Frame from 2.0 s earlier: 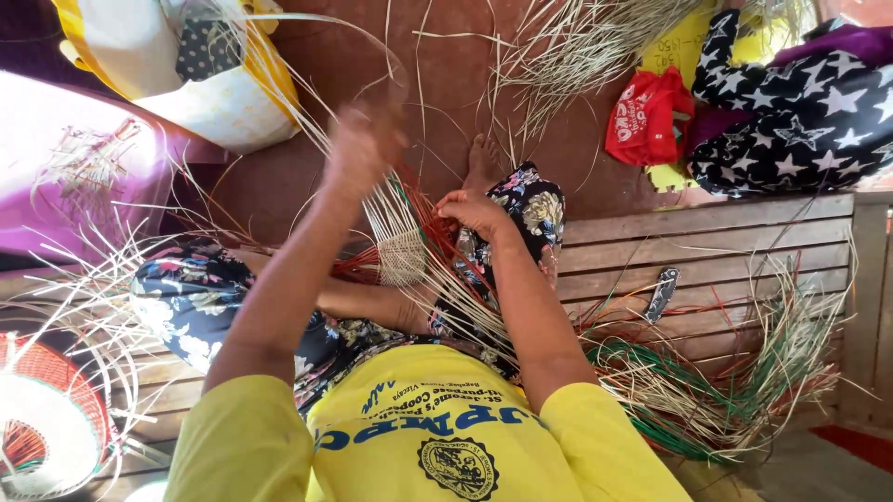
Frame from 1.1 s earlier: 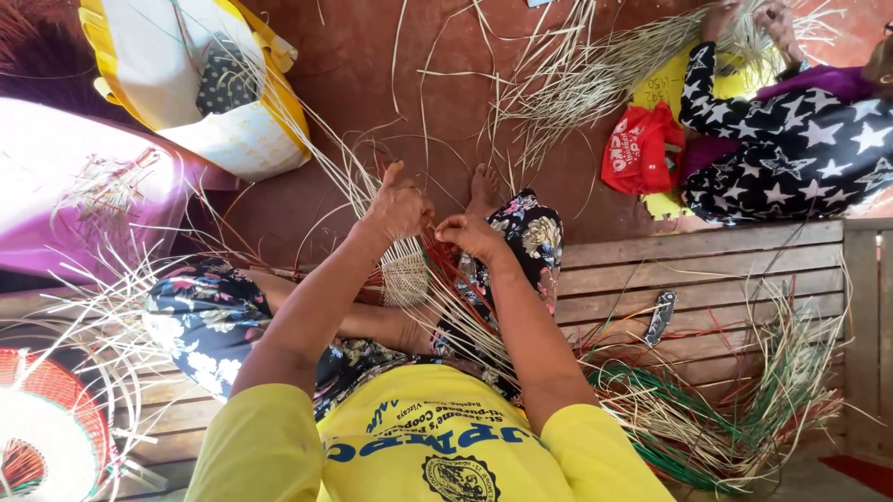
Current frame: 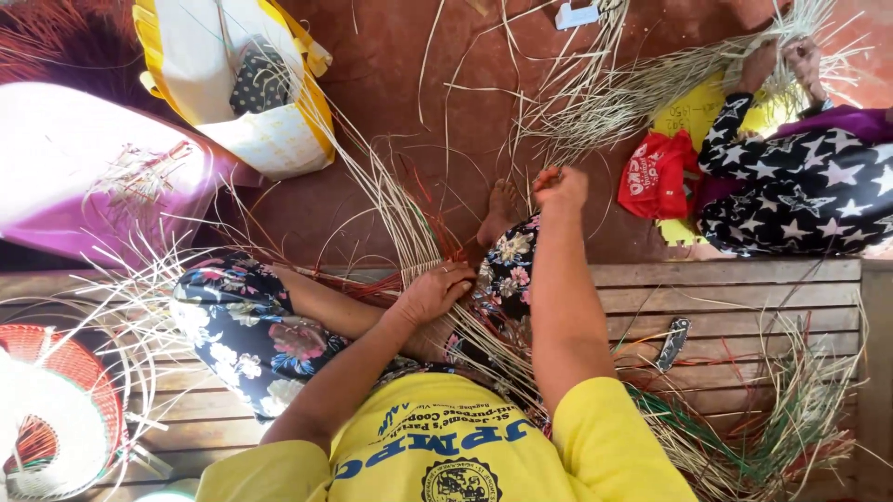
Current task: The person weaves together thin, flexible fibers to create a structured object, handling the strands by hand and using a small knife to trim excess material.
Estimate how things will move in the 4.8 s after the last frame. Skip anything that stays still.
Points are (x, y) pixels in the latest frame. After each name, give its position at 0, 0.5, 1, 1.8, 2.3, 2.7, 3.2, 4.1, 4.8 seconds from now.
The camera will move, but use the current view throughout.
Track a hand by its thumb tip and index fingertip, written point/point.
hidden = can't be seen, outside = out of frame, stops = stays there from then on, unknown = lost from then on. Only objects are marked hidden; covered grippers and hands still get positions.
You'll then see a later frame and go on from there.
woven fiber piece with long loose ends: (426, 276) (431, 283) (432, 278) (445, 279) (451, 281) (459, 277) (457, 275) (436, 278) (436, 278)
yellow and white tote bag: (237, 86) (237, 86) (237, 86) (237, 86) (237, 86) (237, 86) (237, 86) (241, 94) (253, 62)
left hand: (468, 283)/(477, 273) (483, 301)/(486, 270) (486, 310)/(486, 275) (460, 244)/(462, 235) (470, 254)/(469, 245) (472, 248)/(467, 245) (468, 242)/(463, 241) (306, 142)/(297, 127) (320, 152)/(327, 147)
right hand: (562, 171)/(559, 169) (557, 161)/(567, 143) (448, 230)/(456, 233) (478, 236)/(479, 239) (467, 237)/(463, 231) (475, 240)/(471, 235) (473, 236)/(477, 234) (555, 232)/(554, 229) (552, 224)/(552, 221)

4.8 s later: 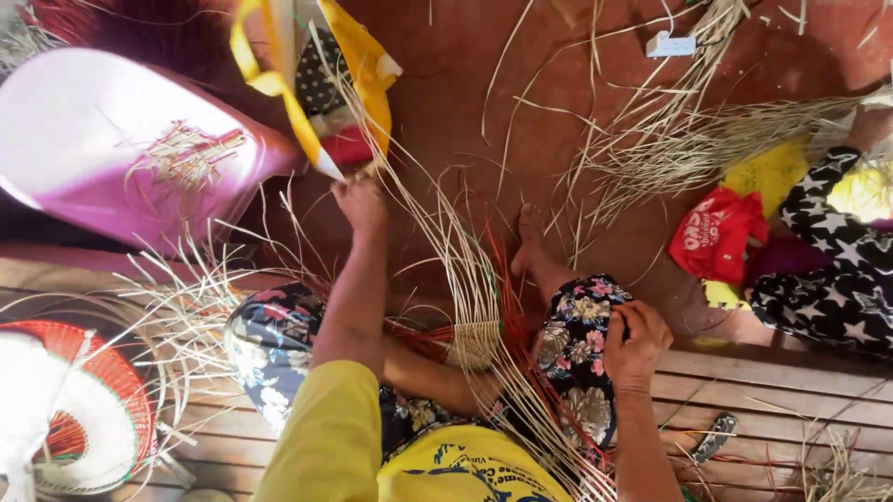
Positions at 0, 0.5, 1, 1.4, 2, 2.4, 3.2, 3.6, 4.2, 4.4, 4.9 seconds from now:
yellow and white tote bag: (324, 84) (338, 110) (365, 125) (361, 157) (392, 213) stops
red fiber strand: hidden hidden hidden hidden hidden hidden (513, 320) (530, 307) (478, 342) (411, 279) (503, 290)
left hand: (372, 173)/(379, 166) (353, 208)/(367, 186) (385, 228)/(380, 223) (360, 205)/(360, 201) (539, 370)/(548, 357) (521, 363)/(531, 355) (513, 332)/(521, 326) (517, 318)/(514, 314) (524, 317)/(514, 308) (508, 301)/(507, 296) (504, 298)/(494, 297)
right hand: (615, 311)/(615, 307) (612, 314)/(613, 311) (615, 315)/(617, 310) (614, 316)/(617, 312) (510, 286)/(510, 306) (514, 296)/(514, 293) (522, 302)/(522, 302) (563, 290)/(564, 290) (502, 393)/(497, 389) (534, 302)/(536, 282) (532, 293)/(530, 292)

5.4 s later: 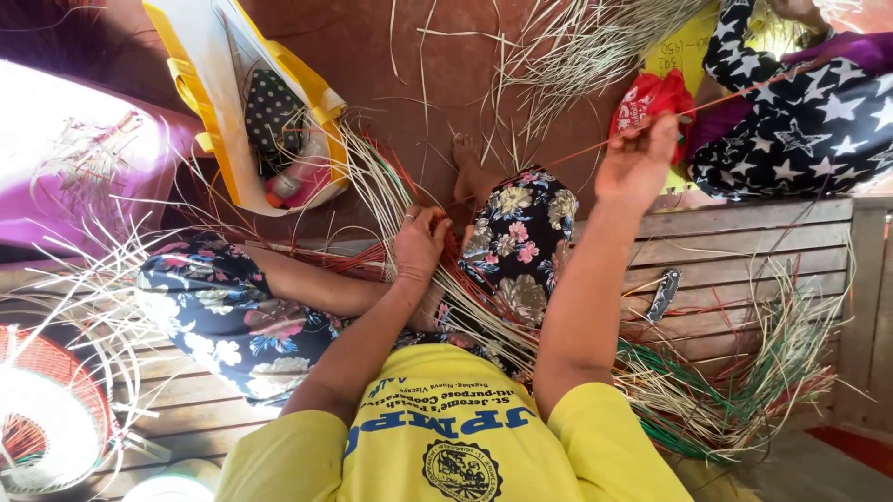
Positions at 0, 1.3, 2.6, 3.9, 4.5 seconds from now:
red fiber strand: (600, 145) (407, 145) (422, 190) hidden (406, 231)
left hand: (451, 223)/(441, 217) (431, 206)/(429, 208) (432, 204)/(430, 203) (425, 234)/(419, 236) (376, 246)/(382, 247)
right hand: (670, 122)/(664, 113) (434, 205)/(439, 208) (446, 201)/(445, 201) (327, 322)/(315, 314) (442, 207)/(440, 204)

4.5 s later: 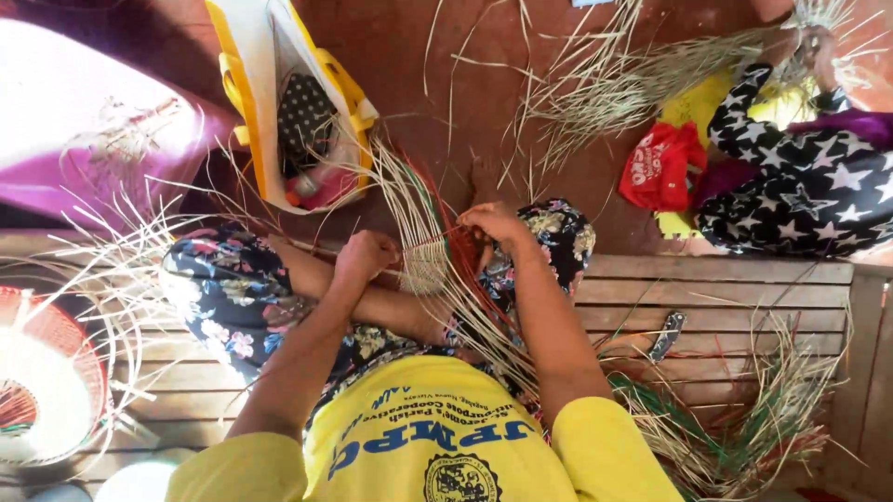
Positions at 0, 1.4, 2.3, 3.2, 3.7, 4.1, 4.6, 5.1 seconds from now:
red fiber strand: (426, 241) (440, 240) (424, 243) (329, 283) (329, 210) (365, 233) (375, 246) (399, 240)
left hand: (394, 252)/(399, 255) (430, 245)/(423, 246) (407, 242)/(403, 239) (397, 250)/(399, 243) (221, 212)/(222, 211) (158, 256)/(174, 251) (198, 312)/(190, 312) (171, 226)/(170, 210)
right hand: (463, 222)/(461, 220) (457, 215)/(458, 202) (337, 296)/(317, 283) (461, 219)/(462, 216) (457, 220)/(460, 220) (460, 222)/(461, 222) (461, 218)/(464, 219) (459, 205)/(464, 204)

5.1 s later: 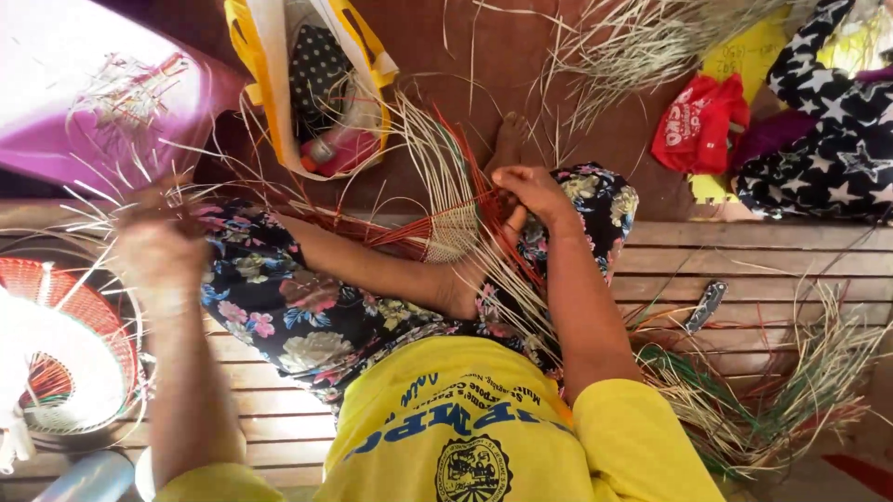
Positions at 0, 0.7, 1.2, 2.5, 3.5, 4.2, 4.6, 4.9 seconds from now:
red fiber strand: (426, 216) (451, 205) (454, 208) hidden hidden hidden hidden hidden
left hand: (191, 206)/(189, 189) (428, 202)/(423, 200) (434, 209)/(429, 206) (429, 210)/(430, 207) (432, 216)/(434, 213) (431, 217)/(434, 210) (429, 215)/(433, 209) (423, 216)/(422, 209)
right hand: (491, 179)/(495, 177) (488, 183)/(489, 180) (486, 188)/(487, 185) outside (492, 199)/(490, 193) (493, 207)/(493, 199) (465, 222)/(463, 213) (435, 225)/(451, 221)

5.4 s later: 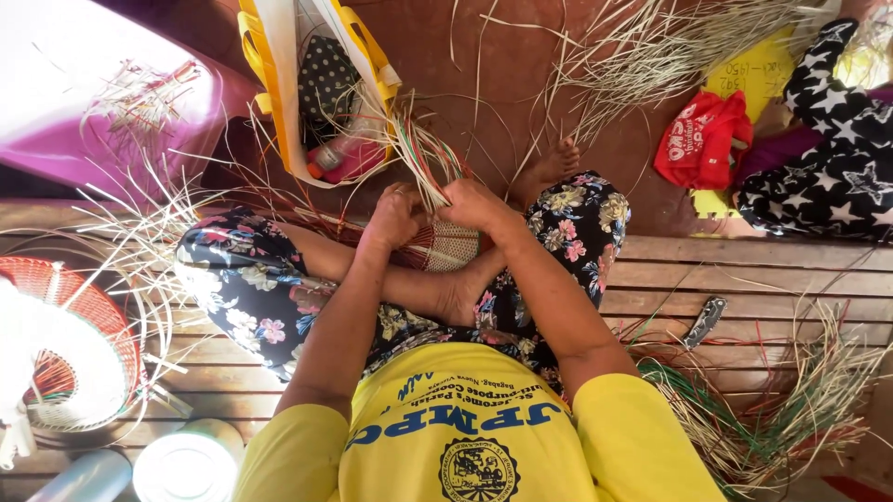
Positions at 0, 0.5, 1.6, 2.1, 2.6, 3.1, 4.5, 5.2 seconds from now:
yellow and white tote bag: (317, 86) (317, 86) (317, 86) (317, 86) (317, 86) (317, 86) (346, 51) (325, 58)
left hand: (428, 217)/(427, 211) (422, 211)/(416, 206) (430, 219)/(426, 211) (422, 211)/(423, 199) (429, 224)/(426, 211) (428, 216)/(423, 210) (432, 171)/(423, 173) (313, 100)/(314, 87)
right hand: (433, 218)/(452, 218) (432, 223)/(447, 219) (429, 206)/(448, 211) (438, 221)/(453, 219) (435, 207)/(449, 207) (442, 227)/(450, 218) (607, 223)/(605, 228) (722, 386)/(777, 397)

